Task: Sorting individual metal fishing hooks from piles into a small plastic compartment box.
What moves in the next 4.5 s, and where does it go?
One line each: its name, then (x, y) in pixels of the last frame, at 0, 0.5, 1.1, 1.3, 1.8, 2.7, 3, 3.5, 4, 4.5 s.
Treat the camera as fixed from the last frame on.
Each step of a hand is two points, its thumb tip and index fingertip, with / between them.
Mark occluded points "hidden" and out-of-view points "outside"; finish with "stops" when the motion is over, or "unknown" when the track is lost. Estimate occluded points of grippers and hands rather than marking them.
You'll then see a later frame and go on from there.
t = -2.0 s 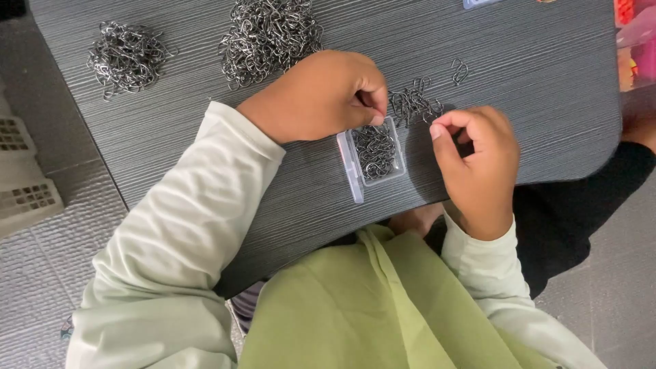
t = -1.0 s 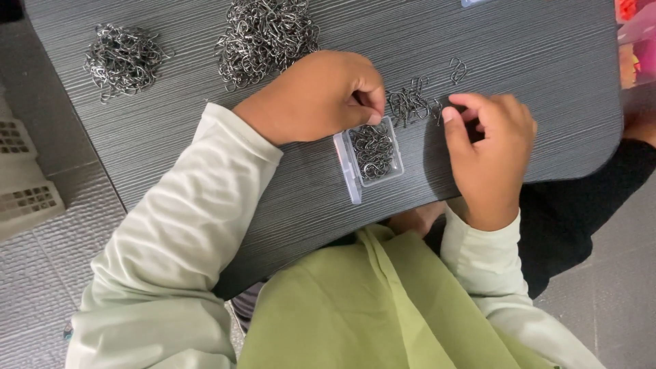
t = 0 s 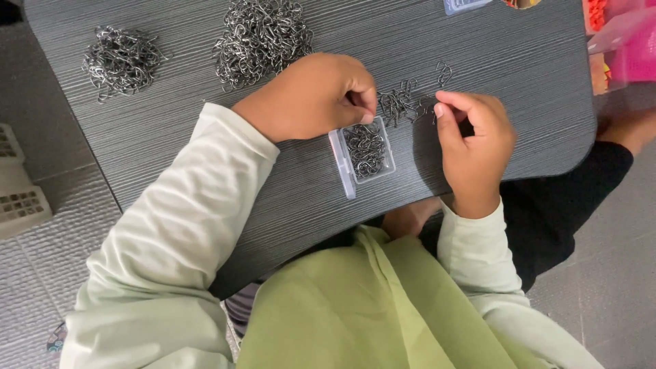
dark metal fishing hook: hidden hidden hidden hidden (400, 108) (399, 95) (389, 119) hidden hidden hidden
right hand: (436, 110)/(441, 97) (427, 125)/(430, 109) (410, 80)/(404, 71) (408, 103)/(406, 90) (414, 112)/(413, 103) (415, 98)/(412, 91) (405, 123)/(400, 112) (417, 82)/(413, 69) (420, 84)/(413, 76) (414, 103)/(410, 92)

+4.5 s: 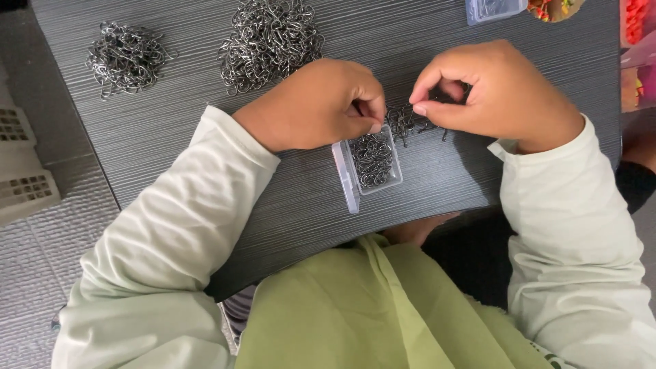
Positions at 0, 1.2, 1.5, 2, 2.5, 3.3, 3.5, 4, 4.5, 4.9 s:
dark metal fishing hook: hidden hidden hidden (415, 105) (417, 92) (410, 88) (410, 88) (410, 88) (421, 84) (419, 140)
right hand: (427, 114)/(423, 102) (435, 114)/(427, 100) (434, 111)/(430, 102) (437, 108)/(435, 99) (435, 94)/(436, 81) (431, 124)/(422, 106) (432, 131)/(419, 115) (430, 87)/(422, 72) (431, 84)/(433, 77) (435, 139)/(431, 131)

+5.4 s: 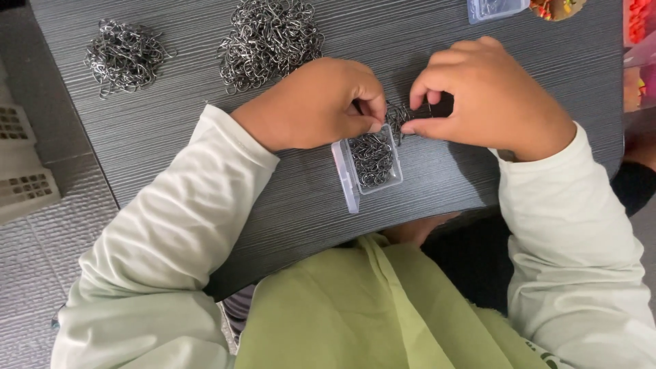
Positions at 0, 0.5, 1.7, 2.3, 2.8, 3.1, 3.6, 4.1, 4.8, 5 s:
right hand: (413, 132)/(424, 110) (431, 84)/(432, 73) (430, 97)/(427, 84) (414, 117)/(405, 103) (423, 105)/(420, 98) (428, 98)/(424, 88) (428, 121)/(418, 110) (444, 75)/(439, 56) (419, 101)/(421, 86) (417, 100)/(419, 86)

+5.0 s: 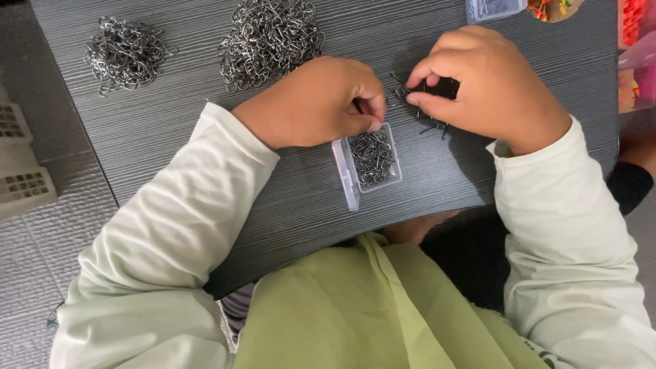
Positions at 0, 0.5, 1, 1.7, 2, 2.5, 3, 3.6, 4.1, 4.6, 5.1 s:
dark metal fishing hook: hidden hidden hidden hidden hidden (410, 86) (419, 113) hidden hidden hidden hidden
right hand: (418, 99)/(421, 85) (427, 89)/(427, 80) (430, 87)/(435, 79) (439, 69)/(429, 62) (420, 88)/(414, 72) (421, 86)/(421, 78) (426, 109)/(425, 101) (430, 76)/(428, 63) (415, 108)/(419, 96) (430, 106)/(432, 88) (427, 146)/(417, 125)

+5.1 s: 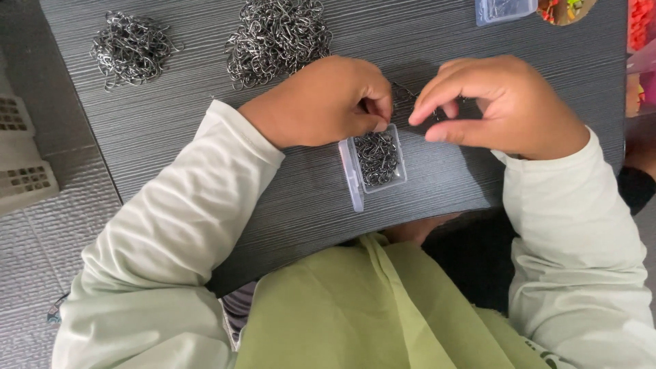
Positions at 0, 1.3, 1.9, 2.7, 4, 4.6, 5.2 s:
dark metal fishing hook: hidden (422, 96) (415, 120) hidden hidden hidden hidden
right hand: (432, 145)/(422, 123) (443, 96)/(433, 79) (434, 121)/(423, 103) (432, 101)/(428, 90) (424, 133)/(418, 111) (419, 103)/(421, 90) (430, 83)/(435, 79)

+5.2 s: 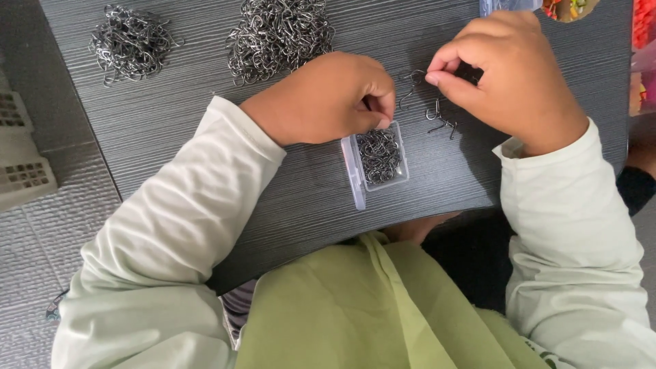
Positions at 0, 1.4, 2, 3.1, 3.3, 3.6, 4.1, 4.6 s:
dark metal fishing hook: (405, 99) (405, 99) (405, 99) (405, 99) (405, 99) (412, 96) (407, 113) hidden
right hand: (436, 77)/(441, 74) (424, 77)/(423, 69) (424, 86)/(426, 81) (430, 95)/(430, 84) (424, 99)/(422, 90) (425, 96)/(426, 91) (429, 114)/(427, 108) (422, 125)/(416, 114)

